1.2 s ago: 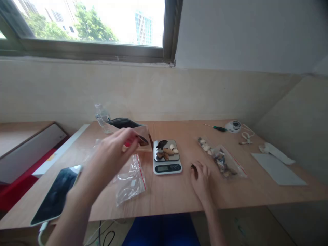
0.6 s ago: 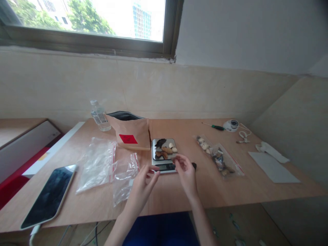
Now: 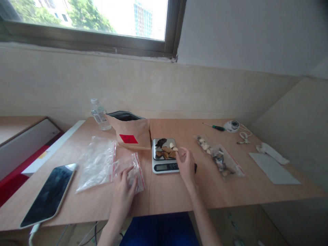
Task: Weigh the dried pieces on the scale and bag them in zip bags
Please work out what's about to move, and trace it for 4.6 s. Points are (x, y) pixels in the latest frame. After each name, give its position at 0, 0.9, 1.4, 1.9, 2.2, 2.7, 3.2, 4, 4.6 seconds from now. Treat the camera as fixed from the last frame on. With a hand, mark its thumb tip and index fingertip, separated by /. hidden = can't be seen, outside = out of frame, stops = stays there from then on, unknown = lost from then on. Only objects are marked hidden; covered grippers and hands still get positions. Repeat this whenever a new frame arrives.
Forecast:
clear zip bag with red seal: (130, 172) (129, 173) (128, 172) (128, 171) (135, 175) (146, 177) (145, 174) (147, 176) (146, 178)
brown dried slices: (165, 154) (165, 154) (165, 154) (165, 154) (165, 154) (165, 154) (164, 154) (167, 155) (154, 175)
left hand: (135, 176)/(133, 169) (140, 177)/(140, 176) (140, 176)/(139, 178) (140, 172)/(138, 174) (141, 174)/(143, 181) (134, 171)/(141, 173) (141, 165)/(142, 176) (145, 164)/(147, 172) (144, 165)/(151, 169)
right hand: (178, 153)/(180, 149) (150, 183)/(143, 181) (151, 182)/(145, 182) (149, 188)/(142, 187) (153, 184)/(151, 178) (161, 175)/(162, 183) (165, 155)/(169, 148) (170, 152)/(166, 151) (153, 173)/(148, 176)

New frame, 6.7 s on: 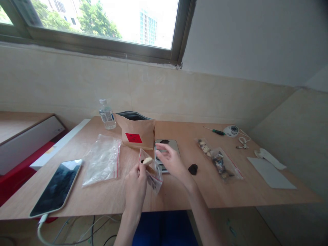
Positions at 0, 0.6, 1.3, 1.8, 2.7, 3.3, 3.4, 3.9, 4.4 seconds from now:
clear zip bag with red seal: (152, 173) (152, 173) (153, 171) (152, 163) (162, 174) (163, 175) stops
dark elongated dried piece: (164, 142) (162, 143) (152, 167) (156, 164) hidden hidden hidden hidden hidden
left hand: (143, 163)/(148, 171) (142, 168)/(141, 175) (146, 162)/(149, 167) stops
right hand: (156, 151)/(154, 145) (165, 145)/(162, 142) (159, 163)/(150, 168) (155, 179)/(161, 155) (180, 166)/(170, 163) (179, 166)/(176, 170) (180, 166)/(178, 170) (182, 167)/(179, 167) (184, 168)/(181, 169)

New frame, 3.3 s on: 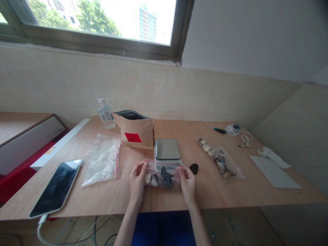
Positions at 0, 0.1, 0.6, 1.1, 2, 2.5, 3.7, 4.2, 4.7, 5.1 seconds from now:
left hand: (148, 164)/(148, 164) (148, 164)/(148, 164) (147, 165)/(147, 164) (148, 166)/(149, 166) (152, 168)/(151, 170) (155, 171)/(155, 170) (157, 171)/(157, 170) (160, 173)/(160, 172) (160, 172)/(161, 172) (162, 174)/(164, 175)
right hand: (180, 167)/(176, 170) (180, 166)/(178, 170) (182, 167)/(179, 167) (184, 168)/(181, 168) (182, 168)/(180, 169) (176, 170)/(174, 169) (178, 170)/(176, 170) (174, 171)/(172, 172) (174, 171)/(172, 173) (170, 173)/(170, 177)

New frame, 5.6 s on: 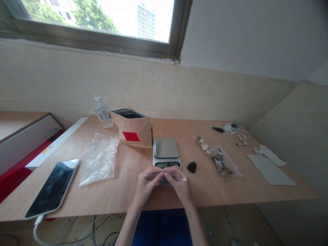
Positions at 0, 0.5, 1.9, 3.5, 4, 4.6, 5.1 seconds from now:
brown paper pouch with red label: (134, 128) (134, 128) (134, 128) hidden (131, 155) (133, 143) (136, 142)
clear zip bag with red seal: (164, 179) (164, 177) (209, 146) stops
dark round dried piece: (192, 167) (192, 167) (191, 168) (170, 144) stops
left hand: (162, 173)/(165, 173) (161, 172)/(163, 173) (133, 167)/(144, 173) unknown
right hand: (167, 172)/(165, 172) (167, 171)/(164, 171) (194, 158)/(195, 153) (198, 168)/(194, 164) (138, 186)/(138, 167) (147, 148)/(144, 144) (150, 137)/(148, 138)

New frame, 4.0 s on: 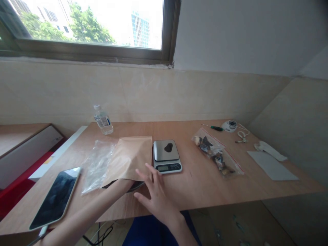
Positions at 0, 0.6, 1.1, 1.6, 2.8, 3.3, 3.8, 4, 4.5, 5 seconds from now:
brown paper pouch with red label: (131, 159) (132, 148) (134, 146) (132, 131) (132, 131) (133, 150) (136, 153) (136, 152) stops
handful of dark and tan dried pieces: hidden hidden hidden (143, 149) (162, 150) (165, 152) stops
left hand: (148, 174)/(148, 164) (139, 155)/(142, 156) (132, 153)/(145, 148) (144, 145)/(147, 142) (128, 119)/(119, 110) (122, 150)/(121, 152) (128, 161)/(129, 160) (130, 160)/(131, 159) (131, 159)/(130, 158) (127, 155)/(127, 155)
right hand: (139, 190)/(138, 171) (145, 152)/(142, 148) (148, 141)/(146, 142) (162, 134)/(154, 131) (167, 151)/(161, 147) (128, 173)/(125, 169) (124, 157)/(122, 148) (133, 157)/(130, 152) (145, 163)/(139, 163) (145, 163)/(138, 161)

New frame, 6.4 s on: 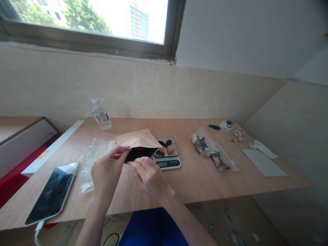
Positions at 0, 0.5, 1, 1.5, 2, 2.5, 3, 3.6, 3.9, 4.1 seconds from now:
brown and tan dried pieces: hidden hidden hidden (141, 155) (172, 136) (163, 140) (167, 136) stops
left hand: (128, 149)/(127, 149) (129, 153)/(129, 152) (129, 153)/(129, 152) (128, 147)/(128, 148) (125, 137)/(123, 138) (124, 138)/(123, 138) (124, 138)/(123, 138) (125, 137)/(124, 137) (127, 138)/(125, 138) (130, 140)/(129, 139)

